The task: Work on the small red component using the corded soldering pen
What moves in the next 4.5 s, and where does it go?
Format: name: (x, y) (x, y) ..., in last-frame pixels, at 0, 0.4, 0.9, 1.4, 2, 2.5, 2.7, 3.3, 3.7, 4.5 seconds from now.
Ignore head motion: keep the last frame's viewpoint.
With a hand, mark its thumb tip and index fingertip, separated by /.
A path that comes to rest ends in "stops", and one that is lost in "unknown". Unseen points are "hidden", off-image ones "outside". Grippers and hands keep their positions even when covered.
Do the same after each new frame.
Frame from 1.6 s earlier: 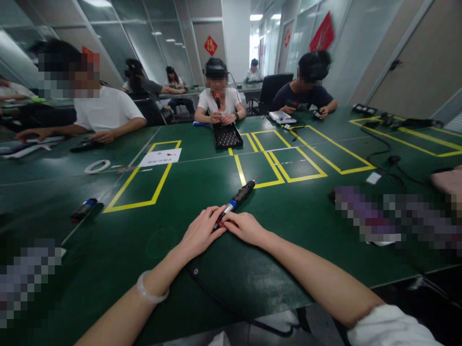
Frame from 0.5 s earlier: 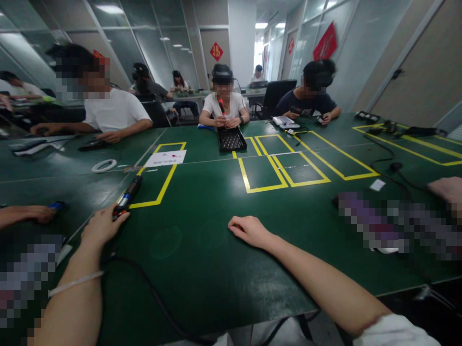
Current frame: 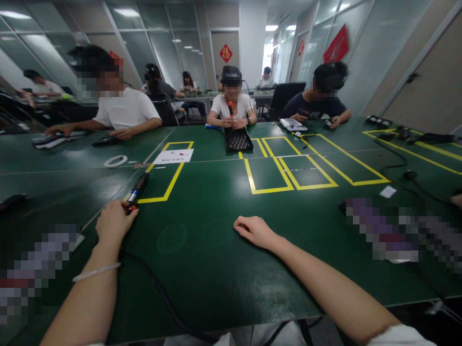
small red component: (128, 205) (168, 214) (230, 229) (232, 226) stops
left hand: (139, 208)/(127, 206) (144, 200)/(139, 199) (231, 225)/(237, 214) (233, 231)/(238, 215) (232, 227)/(233, 223) (233, 230)/(235, 223) (232, 228)/(235, 223) (232, 228)/(235, 225) (232, 227)/(234, 226) (140, 210)/(127, 204)
right hand: (237, 229)/(235, 230) (236, 228)/(235, 230) (236, 232)/(230, 216) (235, 231)/(234, 226) stops

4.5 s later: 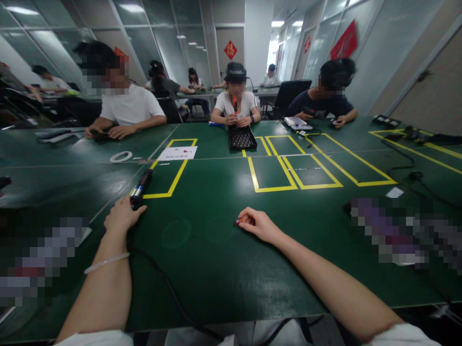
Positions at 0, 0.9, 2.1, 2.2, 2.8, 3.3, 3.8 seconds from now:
black and blue corded soldering pen: (140, 189) (213, 192) (244, 204) (245, 203) (186, 184) (144, 188) (143, 189)
left hand: (145, 205)/(132, 199) (212, 214)/(208, 199) (239, 226)/(240, 206) (238, 225)/(239, 206) (186, 198)/(180, 187) (151, 198)/(138, 194) (169, 192)/(166, 193)

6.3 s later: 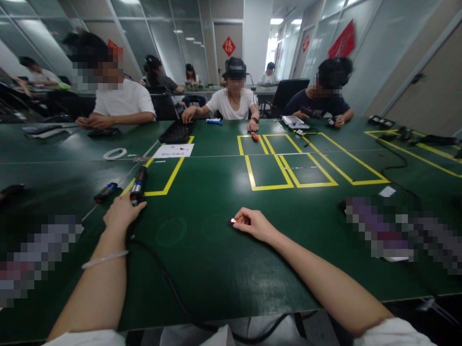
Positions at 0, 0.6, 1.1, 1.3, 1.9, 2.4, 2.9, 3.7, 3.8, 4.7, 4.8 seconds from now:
black and blue corded soldering pen: (138, 186) (184, 185) (241, 205) (243, 206) (244, 205) (241, 203) (185, 181) (140, 184) stops
small red component: (233, 221) (233, 222) (236, 222) (235, 222) (234, 223) (228, 219) (174, 196) hidden hidden (235, 220) (235, 221)
left hand: (147, 201)/(132, 195) (185, 204)/(179, 191) (230, 228)/(235, 208) (231, 231)/(237, 210) (234, 230)/(238, 209) (230, 223)/(233, 206) (183, 196)/(177, 186) (140, 192)/(133, 194) (151, 190)/(146, 190) (232, 229)/(235, 217) (232, 228)/(235, 221)

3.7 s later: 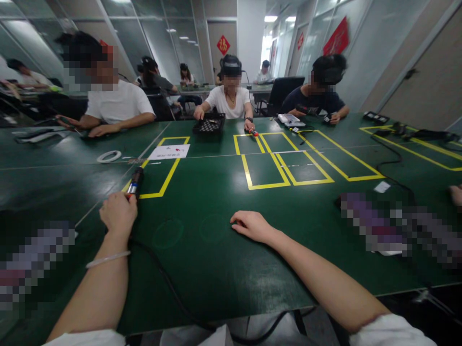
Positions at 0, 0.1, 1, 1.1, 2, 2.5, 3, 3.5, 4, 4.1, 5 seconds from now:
black and blue corded soldering pen: (134, 187) (133, 188) (133, 188) (133, 188) (133, 188) (134, 189) (181, 188) (233, 204) (236, 205) (236, 206) (204, 187)
left hand: (135, 195)/(128, 198) (145, 192)/(141, 192) (228, 229)/(231, 217) (228, 228)/(231, 221) (184, 197)/(182, 190) (145, 204)/(131, 197) (183, 207)/(177, 193) (223, 230)/(230, 209) (227, 233)/(231, 210) (229, 233)/(232, 210) (201, 205)/(197, 192)

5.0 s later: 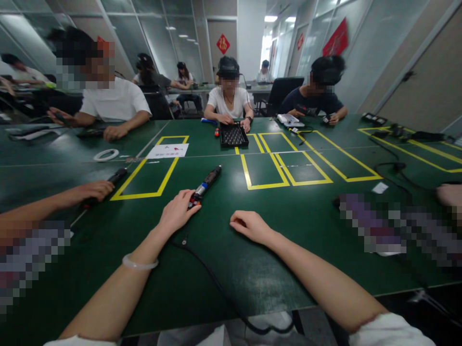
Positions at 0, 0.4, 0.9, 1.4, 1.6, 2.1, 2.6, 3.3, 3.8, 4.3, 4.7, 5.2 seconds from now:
black and blue corded soldering pen: (203, 187) (145, 184) (127, 188) (127, 188) (127, 188) (127, 188) (127, 188) (127, 188) (132, 188) (191, 190) (229, 204) (236, 205)
small red component: hidden hidden hidden (200, 202) (226, 223) stops
left hand: (199, 205)/(196, 192) (151, 196)/(138, 192) (132, 198)/(120, 201) (200, 203)/(202, 200) (224, 223)/(229, 213) (226, 226)/(228, 222) (227, 227)/(228, 223) (150, 196)/(136, 187) (141, 204)/(129, 199) (190, 209)/(187, 193) (217, 228)/(225, 208) (230, 231)/(231, 209)

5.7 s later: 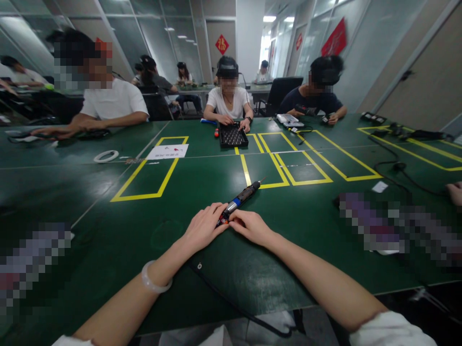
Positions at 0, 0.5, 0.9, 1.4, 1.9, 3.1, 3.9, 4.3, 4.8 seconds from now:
black and blue corded soldering pen: (235, 203) (181, 184) (141, 188) (138, 188) (135, 189) (135, 189) (137, 188) (157, 189) (184, 190)
small red component: (224, 220) hidden hidden hidden (178, 195) (229, 226) (226, 223) stops
left hand: (227, 223)/(228, 206) (178, 200)/(172, 189) (144, 198)/(133, 193) (143, 202)/(131, 199) (180, 199)/(180, 196) (229, 228)/(231, 225) (145, 200)/(128, 192) unknown

